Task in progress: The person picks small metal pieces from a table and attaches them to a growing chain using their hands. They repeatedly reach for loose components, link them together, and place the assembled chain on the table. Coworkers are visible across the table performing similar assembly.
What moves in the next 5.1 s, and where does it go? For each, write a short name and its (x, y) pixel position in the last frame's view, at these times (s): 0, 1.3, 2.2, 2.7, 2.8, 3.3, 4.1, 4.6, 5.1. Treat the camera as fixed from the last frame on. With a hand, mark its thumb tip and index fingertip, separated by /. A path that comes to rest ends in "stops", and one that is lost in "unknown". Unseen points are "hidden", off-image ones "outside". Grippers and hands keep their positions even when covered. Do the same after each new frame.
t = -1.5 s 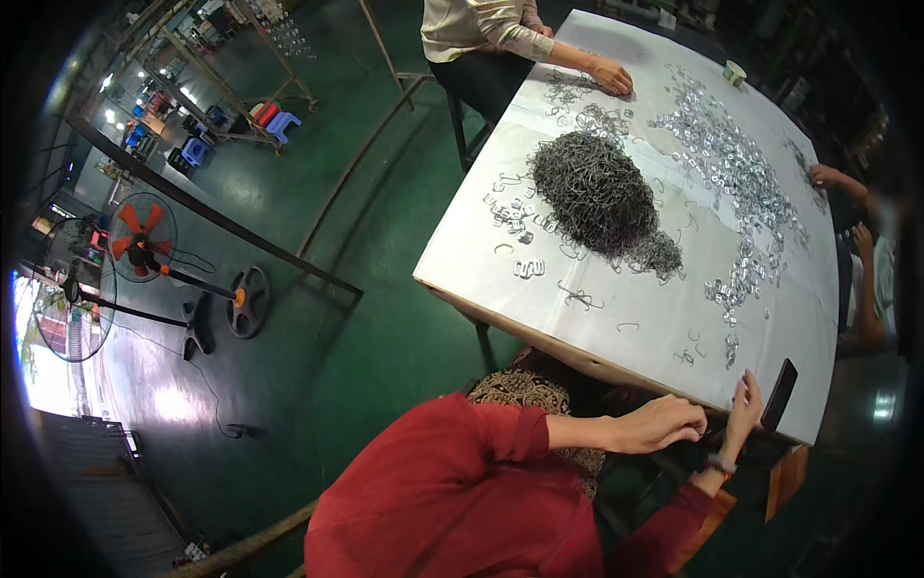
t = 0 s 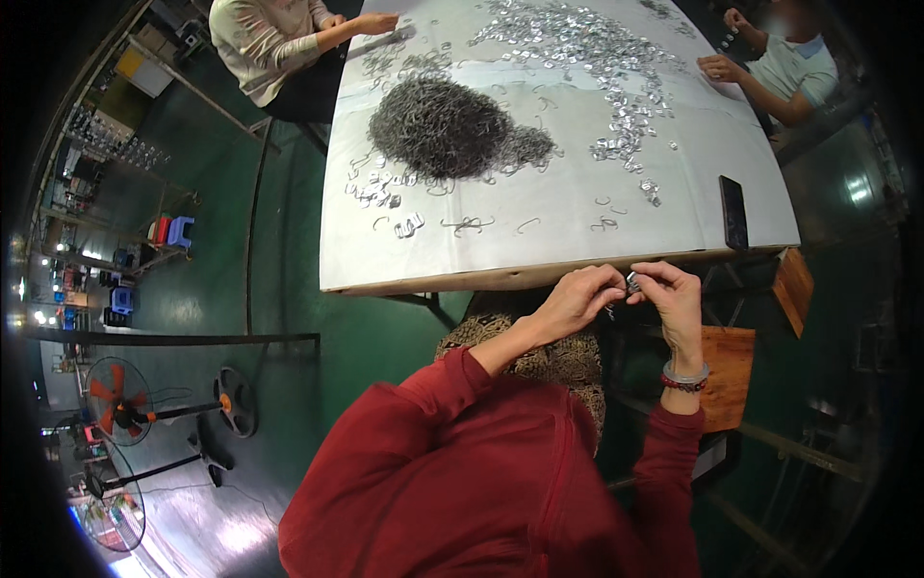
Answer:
chain of silver buckles and wire hooks: (618, 301) (604, 292) (604, 279) (599, 284) (592, 280) (615, 283) (610, 281) (611, 286) (619, 280)
left hand: (619, 292)/(619, 285) (395, 193)/(395, 183) (367, 211)/(368, 215) (403, 212)/(397, 196) (399, 211)/(393, 199) (389, 194)/(379, 182) (399, 193)/(392, 189) (366, 155)/(365, 146) (380, 170)/(375, 165)
right hand: (637, 276)/(632, 267) (632, 290)/(633, 277) (648, 277)/(646, 265) (638, 276)/(637, 265) (638, 276)/(637, 265) (643, 278)/(642, 267) (645, 278)/(644, 268) (650, 283)/(650, 272) (654, 284)/(653, 273)

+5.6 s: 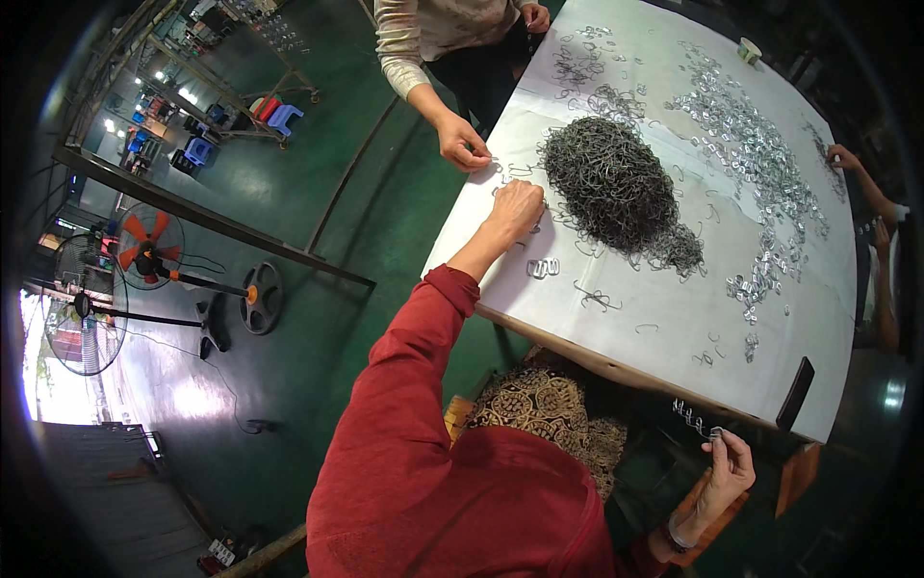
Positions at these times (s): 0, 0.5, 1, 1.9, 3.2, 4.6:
chain of silver buckles and wire hooks: (696, 419) (690, 437) (690, 424) (688, 426) (694, 431) (679, 461)
small silver buckle: hidden (537, 215) (508, 228) (501, 234) hidden hidden
left hand: (542, 207)/(533, 201) (529, 218)/(534, 220) (501, 233)/(502, 229) (491, 274)/(491, 237) (486, 188)/(497, 161) (683, 257)/(684, 250)
right hand: (718, 441)/(723, 433) (718, 450)/(724, 442) (719, 444)/(724, 434) (725, 437)/(727, 428) (710, 443)/(716, 434) (677, 469)/(682, 466)

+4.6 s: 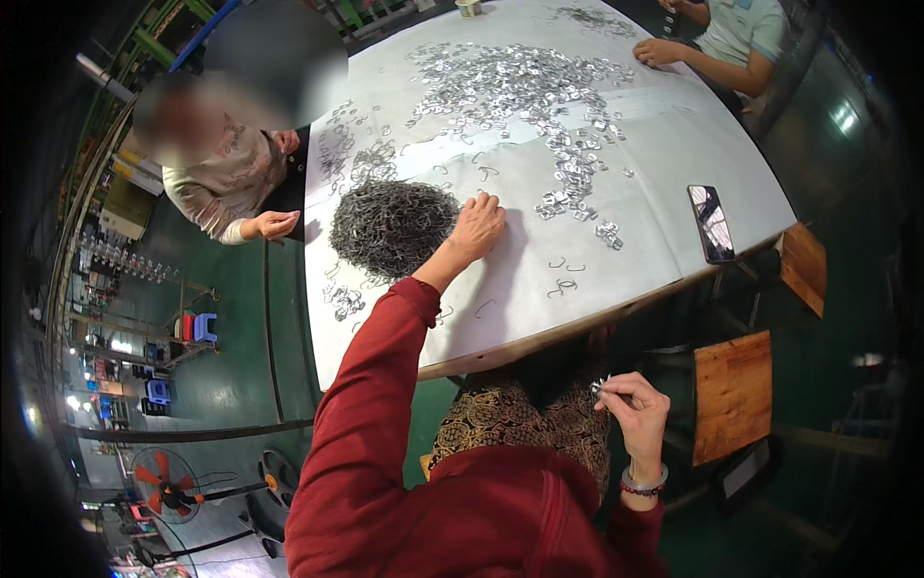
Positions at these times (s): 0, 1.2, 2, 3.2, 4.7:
chain of silver buckles and wire hooks: (598, 387) (596, 358) (590, 365) (606, 342) (586, 348)
left hand: (495, 223)/(493, 217) (471, 232)/(472, 218) (590, 360)/(588, 351) (594, 359)/(587, 349) (490, 236)/(489, 230)
right hand: (604, 394)/(604, 389) (622, 367)/(621, 366) (596, 367)/(598, 361) (621, 339)/(620, 330) (600, 353)/(603, 345)

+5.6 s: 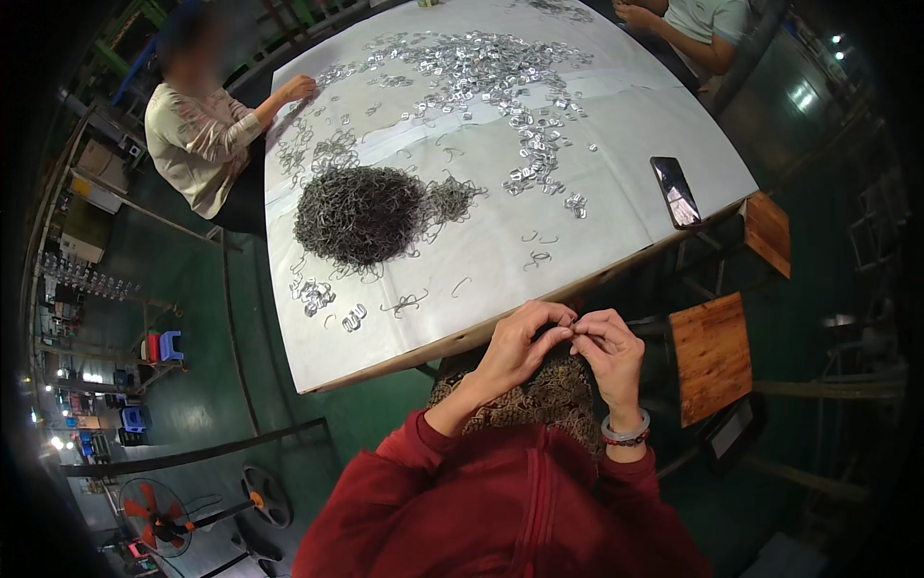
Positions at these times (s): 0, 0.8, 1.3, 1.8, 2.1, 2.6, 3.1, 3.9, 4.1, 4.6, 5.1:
chain of silver buckles and wire hooks: (569, 329) (542, 324) (564, 318) (562, 305) (565, 302) (572, 316) (556, 320) (552, 321) (550, 316) (560, 310) (557, 310)
small silver buckle: (579, 214) (584, 244) (567, 314) (562, 300) (578, 297) (573, 316) hidden hidden hidden hidden hidden
small silver buckle: hidden hidden hidden hidden (578, 209) (578, 209) (578, 209) (573, 223) (564, 279) (563, 299) (558, 306)
left hand: (567, 332)/(566, 321) (559, 326)/(561, 316) (565, 332)/(563, 320) (440, 231)/(436, 228) (437, 231)/(435, 229) (549, 313)/(551, 305) (572, 323)/(572, 313) (557, 329)/(555, 320) (558, 320)/(559, 311) (560, 325)/(560, 312) (430, 226)/(428, 225)
right hand: (576, 333)/(576, 325) (591, 249)/(592, 241) (583, 315)/(587, 306) (577, 309)/(578, 301) (593, 301)/(597, 281) (588, 317)/(593, 303) (582, 327)/(587, 316) (581, 224)/(575, 218) (579, 273)/(570, 262) (580, 302)/(579, 285) (571, 311)/(568, 302)

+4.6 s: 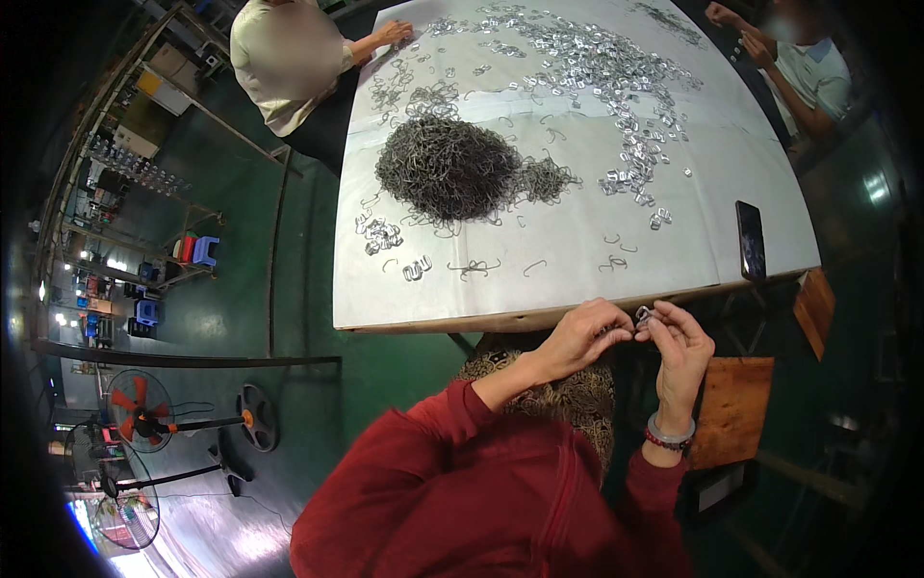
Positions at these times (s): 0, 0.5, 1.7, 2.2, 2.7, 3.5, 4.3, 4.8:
chain of silver buckles and wire hooks: (630, 324) (627, 322) (631, 344) (621, 341) (597, 356) (613, 341) (616, 334) (606, 343)
small silver buckle: hidden (658, 222) (658, 222) (658, 222) (658, 222) (657, 244) (665, 288) (676, 291)
left hand: (624, 338)/(628, 325) (516, 205)/(514, 203) (627, 347)/(628, 338) (621, 342)/(624, 338) (611, 347)/(616, 339) (616, 346)/(621, 340) (626, 341)/(631, 331) (628, 346)/(634, 339)
right hand: (650, 321)/(654, 305) (639, 327)/(640, 318) (632, 352)/(635, 345) (668, 265)/(664, 267) (648, 239)/(648, 234) (659, 254)/(655, 244) (676, 295)/(675, 287) (683, 301)/(685, 295)

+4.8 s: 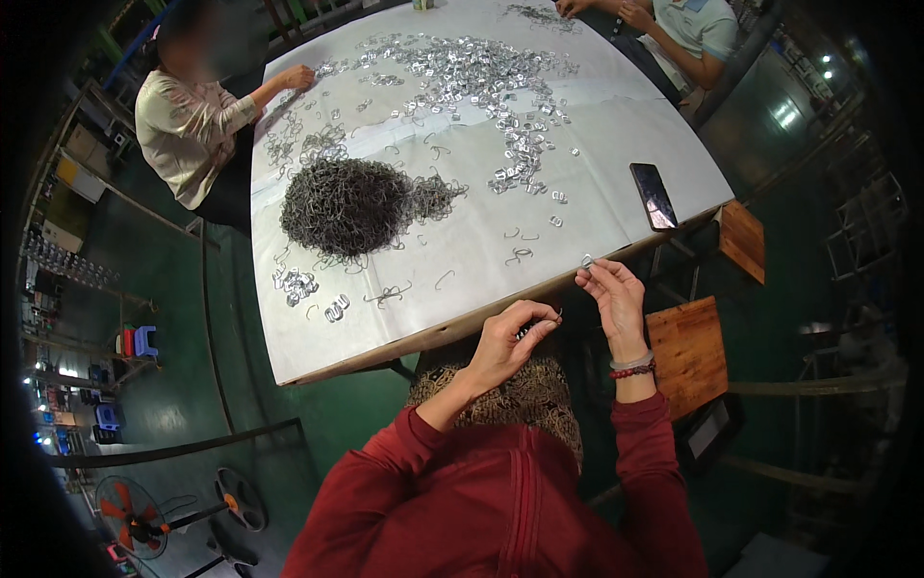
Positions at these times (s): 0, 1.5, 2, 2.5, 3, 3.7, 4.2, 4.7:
chain of silver buckles and wire hooks: (527, 328) hidden hidden hidden hidden (550, 316) (540, 316) (557, 310)
small silver buckle: (586, 262) (336, 278) (316, 256) hidden hidden hidden hidden hidden
small silver buckle: (556, 221) (556, 221) (556, 221) (556, 221) (556, 223) (568, 300) (560, 304) (568, 302)
left hand: (549, 324)/(553, 317) (543, 362)/(540, 355) (546, 358)/(546, 354) (547, 358)/(548, 351) (552, 354)/(554, 346) (561, 320)/(560, 312) (481, 244)/(481, 227) (449, 193)/(445, 192)
right hand: (595, 268)/(596, 263) (323, 278)/(320, 274) (576, 178)/(573, 168) (576, 224)/(575, 219) (563, 224)/(560, 223) (578, 305)/(578, 295) (562, 321)/(564, 311) (568, 319)/(569, 312)

